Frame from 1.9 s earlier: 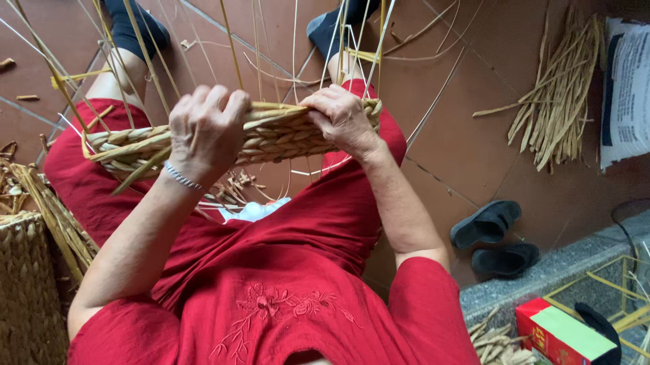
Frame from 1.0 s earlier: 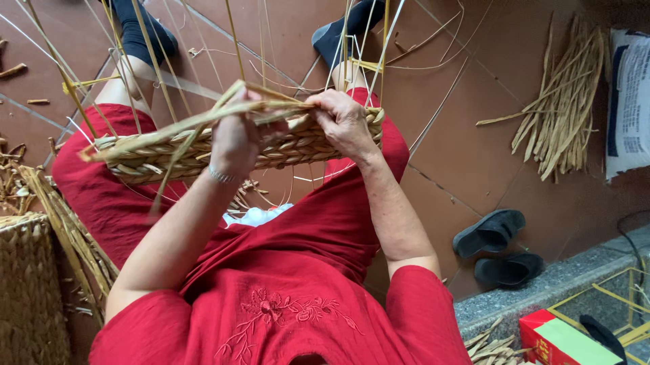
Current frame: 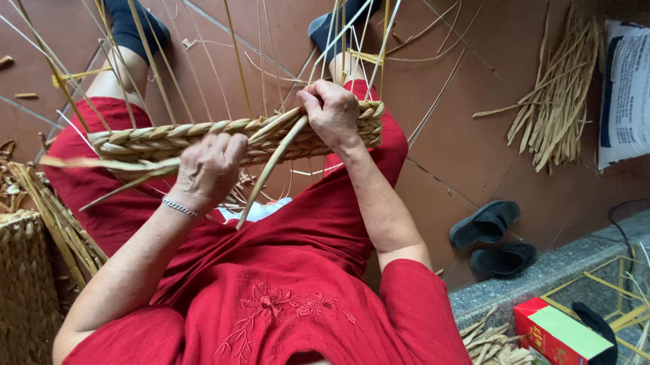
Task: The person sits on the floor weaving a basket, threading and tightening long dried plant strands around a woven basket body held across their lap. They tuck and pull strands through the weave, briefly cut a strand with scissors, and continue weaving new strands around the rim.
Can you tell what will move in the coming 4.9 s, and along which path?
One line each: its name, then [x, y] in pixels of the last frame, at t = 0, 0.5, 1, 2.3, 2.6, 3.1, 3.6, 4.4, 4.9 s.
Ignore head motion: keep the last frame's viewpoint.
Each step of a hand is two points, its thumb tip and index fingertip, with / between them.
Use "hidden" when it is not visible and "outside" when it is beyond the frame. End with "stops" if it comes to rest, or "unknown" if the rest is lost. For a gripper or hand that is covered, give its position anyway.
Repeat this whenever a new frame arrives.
thin dried plant strand: [162, 164] [148, 157] [153, 161] [237, 180] [246, 145] [151, 115] [183, 132] [153, 114] [162, 154]
left hand: [240, 143]/[234, 144] [263, 162]/[257, 129] [273, 97]/[271, 95] [235, 123]/[219, 126] [247, 143]/[234, 136] [231, 116]/[232, 105] [257, 83]/[249, 76] [217, 126]/[199, 81] [248, 140]/[236, 135]
right hand: [301, 91]/[307, 95] [294, 93]/[288, 86] [300, 104]/[295, 95] [290, 95]/[294, 99] [285, 97]/[281, 82] [278, 115]/[271, 105] [274, 104]/[265, 93] [275, 112]/[270, 109] [266, 98]/[276, 104]

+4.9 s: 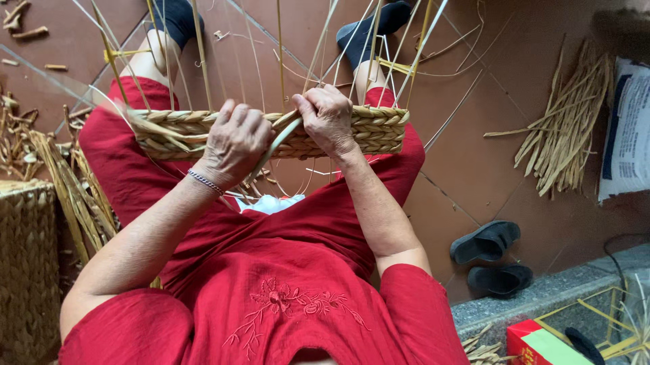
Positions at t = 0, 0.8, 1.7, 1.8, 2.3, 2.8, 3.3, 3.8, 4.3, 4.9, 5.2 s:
woven basket with wire frame: [269, 132] [268, 131] [270, 135] [270, 133] [264, 131] [264, 133] [272, 132] [303, 114] [310, 103] [289, 120] [272, 130]
thin dried plant strand: [188, 137] [138, 124] [147, 142] [149, 141] [197, 160] stops
long thick dried plant strand: hidden hidden hidden hidden hidden hidden hidden hidden [101, 210] [50, 168] [133, 136]
left hand: [269, 134]/[259, 127] [273, 103]/[269, 85] [255, 94]/[261, 109] [247, 94]/[256, 107] [126, 95]/[108, 79] [126, 88]/[125, 82] [158, 157]/[147, 132] [144, 213]/[157, 220] [117, 195]/[105, 187] [105, 141]/[93, 143] [232, 121]/[225, 118]
right hand: [294, 94]/[303, 101] [294, 107]/[291, 95] [293, 100]/[289, 77] [299, 103]/[294, 79] [419, 114]/[414, 108] [403, 100]/[389, 108] [420, 110]/[414, 107] [380, 81]/[382, 74] [359, 75]/[360, 60] [349, 89]/[347, 79] [328, 104]/[324, 95]

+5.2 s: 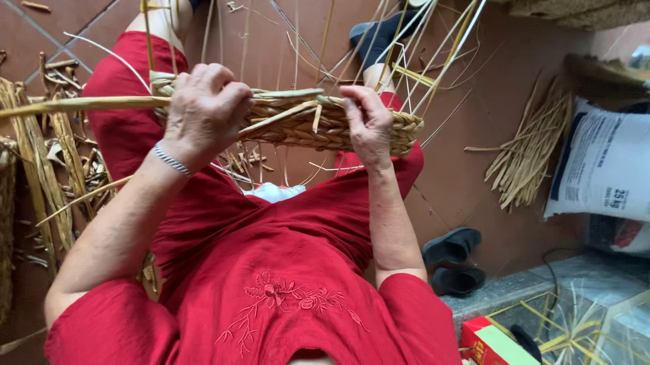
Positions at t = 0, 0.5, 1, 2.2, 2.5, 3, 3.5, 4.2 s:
thin dried plant strand: [249, 127] [249, 127] [195, 119] [210, 54] [197, 57] [152, 88] [157, 82] [145, 83]
long thick dried plant strand: [142, 102] [139, 90] [129, 90] [150, 61] [225, 190] [221, 197] [226, 175] [226, 21]
left hand: [251, 102]/[244, 98] [258, 115]/[249, 106] [243, 116]/[239, 115] [267, 78]/[274, 87] [279, 113]/[287, 98] [235, 105]/[237, 98] [237, 165]/[235, 156] [273, 68]/[266, 45]
right hand: [346, 99]/[344, 90] [311, 95]/[313, 93] [318, 110]/[302, 92] [304, 95]/[302, 85] [293, 94]/[294, 91] [288, 85]/[299, 89] [286, 84]/[279, 76] [299, 94]/[294, 91]

